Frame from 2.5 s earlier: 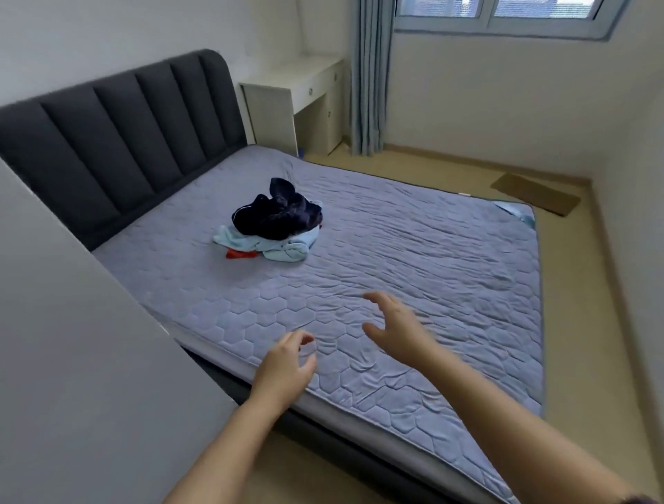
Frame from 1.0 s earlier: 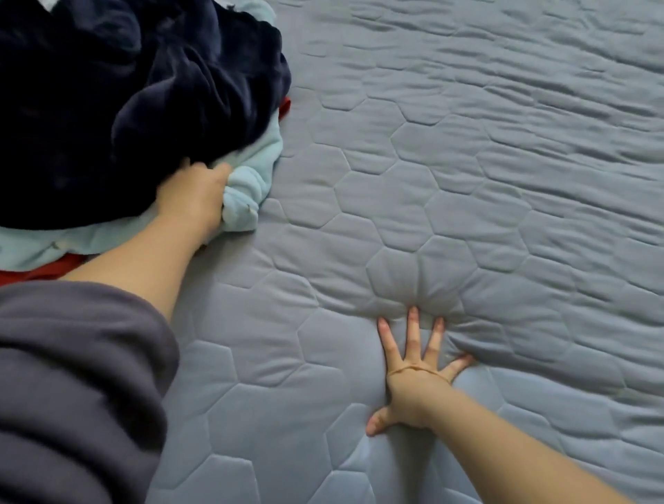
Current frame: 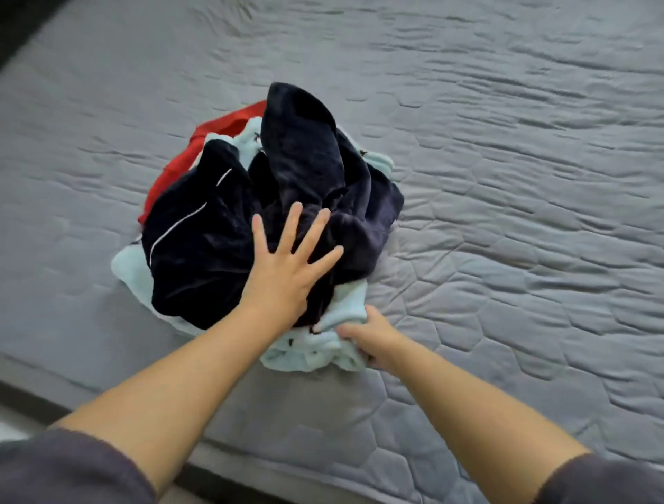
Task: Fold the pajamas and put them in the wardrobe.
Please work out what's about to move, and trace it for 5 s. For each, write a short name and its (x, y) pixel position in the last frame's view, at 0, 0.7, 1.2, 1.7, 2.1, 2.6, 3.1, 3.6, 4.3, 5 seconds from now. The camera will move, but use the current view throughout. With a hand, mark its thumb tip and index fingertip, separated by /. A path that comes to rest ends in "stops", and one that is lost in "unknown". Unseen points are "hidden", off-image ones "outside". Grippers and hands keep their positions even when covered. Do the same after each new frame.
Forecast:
light blue patterned fleece pajama top: (301, 338) (370, 54) hidden hidden hidden hidden hidden hidden hidden hidden
navy velvet pajama top with white piping: (265, 223) (85, 225) hidden hidden hidden hidden hidden hidden hidden hidden
left hand: (304, 292)/(335, 248) (98, 203)/(97, 148) unknown
right hand: (339, 334)/(340, 321) outside unknown

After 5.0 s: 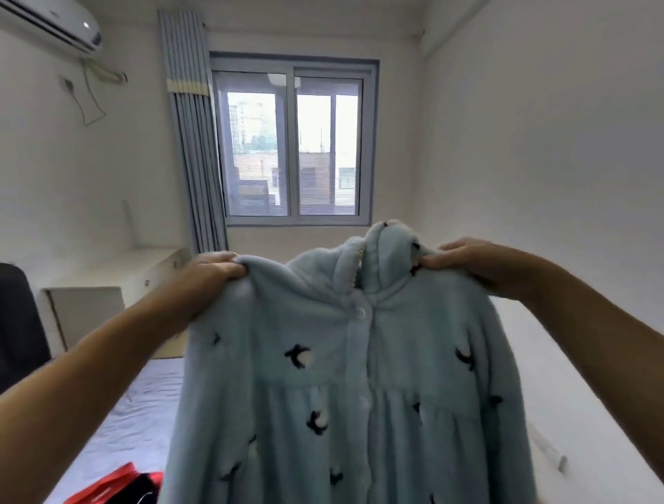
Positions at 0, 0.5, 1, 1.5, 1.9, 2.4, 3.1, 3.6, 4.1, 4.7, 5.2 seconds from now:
light blue patterned fleece pajama top: (353, 400) outside outside outside outside outside outside outside outside outside outside
left hand: (249, 269)/(255, 273) (286, 446)/(272, 430) outside outside outside outside outside outside outside (200, 497)/(193, 493) outside
right hand: (417, 269)/(413, 277) (371, 446)/(370, 424) outside outside outside outside outside outside outside outside/(259, 482) outside

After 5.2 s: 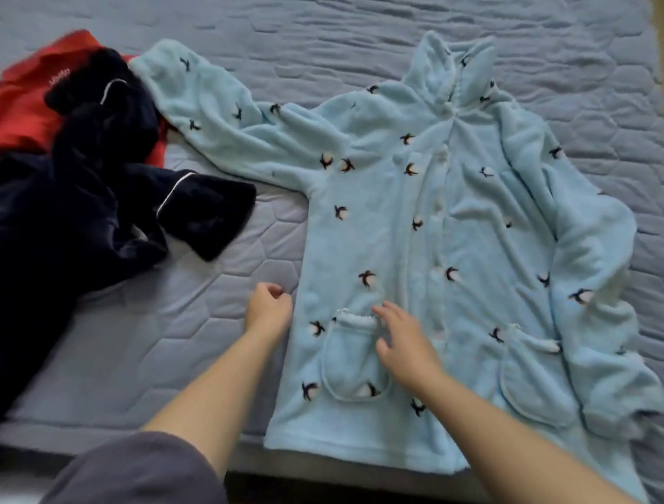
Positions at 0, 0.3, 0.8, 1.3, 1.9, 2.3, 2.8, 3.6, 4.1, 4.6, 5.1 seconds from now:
light blue patterned fleece pajama top: (436, 255) (438, 256) (446, 272) (458, 277) (489, 289) (480, 262) (497, 249) (502, 205) (490, 198) (466, 204) (471, 208)
left hand: (282, 296)/(281, 291) (318, 354)/(316, 344) (287, 406)/(274, 405) (433, 481)/(458, 444) (480, 464)/(463, 433) (548, 390)/(529, 375) (625, 327)/(605, 324) (595, 176)/(570, 171) (524, 136)/(492, 123) (495, 136)/(466, 119) (495, 144)/(465, 126)
right hand: (379, 338)/(372, 304) (371, 370)/(375, 320) (456, 474)/(458, 436) (613, 470)/(635, 465) (650, 472)/(659, 444) (623, 338)/(641, 318) outside (652, 152)/(655, 158) (552, 107)/(559, 115) (503, 81)/(508, 92) (500, 105)/(513, 112)

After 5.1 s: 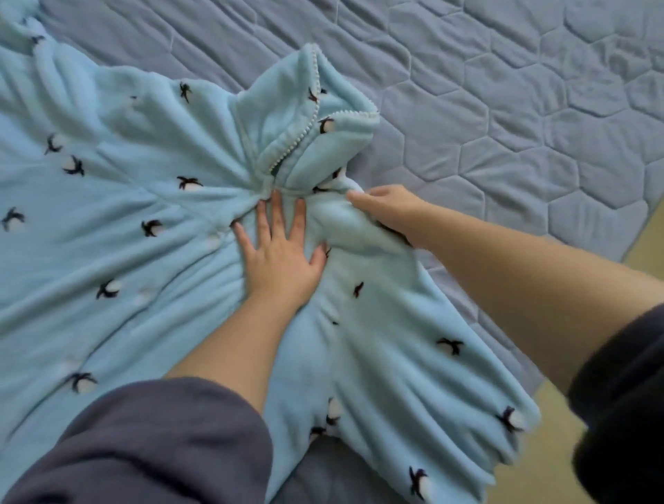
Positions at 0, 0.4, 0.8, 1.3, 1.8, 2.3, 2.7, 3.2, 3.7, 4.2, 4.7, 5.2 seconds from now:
light blue patterned fleece pajama top: (156, 312) (142, 343) (172, 371) (202, 405) (251, 448) (321, 471) outside (33, 399) (32, 368) (59, 371) (80, 349) (63, 358)
left hand: (321, 242)/(296, 196) (390, 451)/(364, 386) outside outside outside outside outside outside outside (304, 417)/(295, 445) (317, 407)/(342, 433) (306, 435)/(320, 491)
right hand: (343, 195)/(357, 215) (537, 478)/(551, 492) (622, 468)/(637, 502) outside outside outside outside outside (254, 353)/(255, 323) (276, 247)/(297, 242) (386, 238)/(398, 237) (367, 243)/(373, 219)

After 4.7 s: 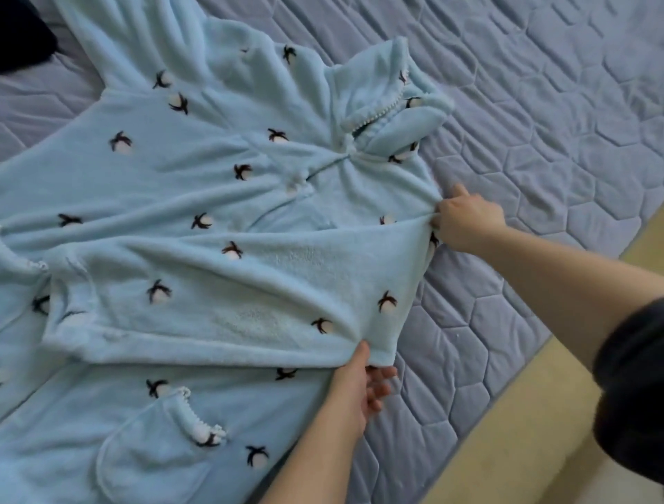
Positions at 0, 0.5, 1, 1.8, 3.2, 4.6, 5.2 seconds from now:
light blue patterned fleece pajama top: (176, 265) (177, 267) (177, 268) (169, 275) (180, 279) (184, 280) (137, 308)
left hand: (369, 341)/(390, 362) (366, 357)/(377, 397) (139, 287)/(65, 281) (171, 308)/(144, 262) (372, 348)/(379, 342) (46, 454)/(27, 415) outside
right hand: (437, 215)/(445, 216) (432, 214)/(434, 196) (377, 302)/(392, 262) (363, 298)/(386, 250) (401, 260)/(432, 246) (252, 416)/(268, 365) outside

